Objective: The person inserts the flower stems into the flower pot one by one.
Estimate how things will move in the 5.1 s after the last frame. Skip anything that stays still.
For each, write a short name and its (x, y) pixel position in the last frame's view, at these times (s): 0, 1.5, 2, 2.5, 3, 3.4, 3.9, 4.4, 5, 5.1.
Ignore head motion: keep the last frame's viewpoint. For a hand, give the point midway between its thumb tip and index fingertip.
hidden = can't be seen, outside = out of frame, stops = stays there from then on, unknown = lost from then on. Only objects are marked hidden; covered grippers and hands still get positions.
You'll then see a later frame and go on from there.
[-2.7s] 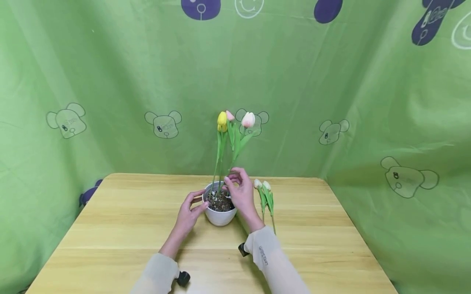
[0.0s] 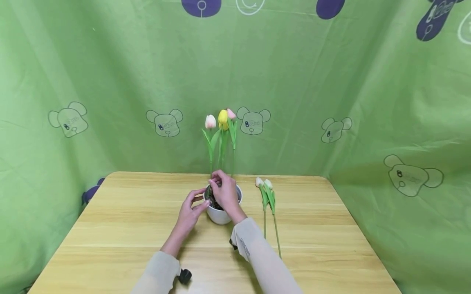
right hand: (222, 179) (224, 177) (224, 176) (241, 179) (281, 194) (292, 208) (290, 217) (283, 220) stops

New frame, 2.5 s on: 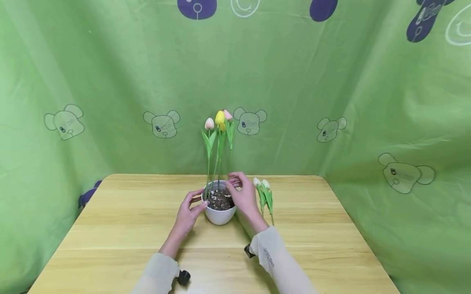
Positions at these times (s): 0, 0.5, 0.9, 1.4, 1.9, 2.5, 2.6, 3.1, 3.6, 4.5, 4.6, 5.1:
white tulip with spread leaves: (271, 213) (271, 213) (271, 213) (271, 213) (270, 214) (271, 214) (272, 214) (273, 207) (273, 196) (264, 166) (263, 163) (249, 158)
right hand: (238, 179) (278, 194) (289, 207) (287, 216) (280, 220) (283, 222) (283, 221) (285, 212) (282, 201) (271, 173) (269, 170) (255, 166)

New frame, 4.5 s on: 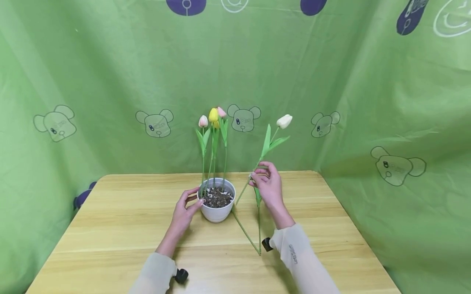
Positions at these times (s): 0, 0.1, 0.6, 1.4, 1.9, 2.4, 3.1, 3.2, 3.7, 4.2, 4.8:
white tulip with spread leaves: (258, 163) (257, 160) (243, 155) (225, 160) (221, 161) (218, 162) stops
right hand: (265, 169) (263, 167) (250, 164) (234, 168) (231, 169) (229, 171) stops

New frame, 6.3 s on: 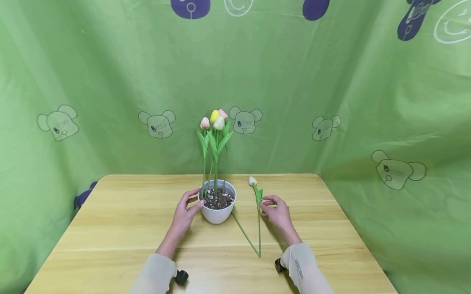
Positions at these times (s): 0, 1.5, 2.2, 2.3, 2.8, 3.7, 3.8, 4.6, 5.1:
pale pink tulip: (259, 212) (258, 212) (257, 200) (257, 197) (255, 187) (252, 159) (250, 158) (240, 164) (240, 164)
right hand: (273, 201) (268, 211) (268, 201) (268, 198) (266, 190) (262, 162) (259, 162) (249, 167) (251, 166)

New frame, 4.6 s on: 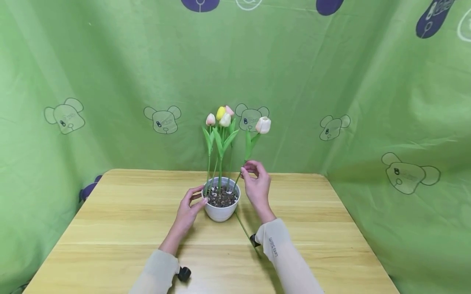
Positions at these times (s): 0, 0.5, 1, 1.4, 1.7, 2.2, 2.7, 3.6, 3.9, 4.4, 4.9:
pale pink tulip: (246, 163) (246, 163) (243, 162) (233, 163) stops
right hand: (255, 166) (256, 165) (252, 166) (244, 166) (243, 165) (241, 166) (241, 166) (245, 167) (247, 168) (260, 174) (263, 202)

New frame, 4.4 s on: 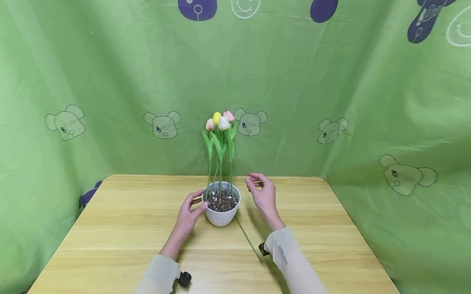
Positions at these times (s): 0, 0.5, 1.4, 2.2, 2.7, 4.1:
white tulip with folded leaves: (238, 220) (238, 220) (238, 221) (248, 215) (252, 199) (252, 160)
right hand: (259, 177) (263, 206) (251, 225) (260, 214) (264, 200) (260, 168)

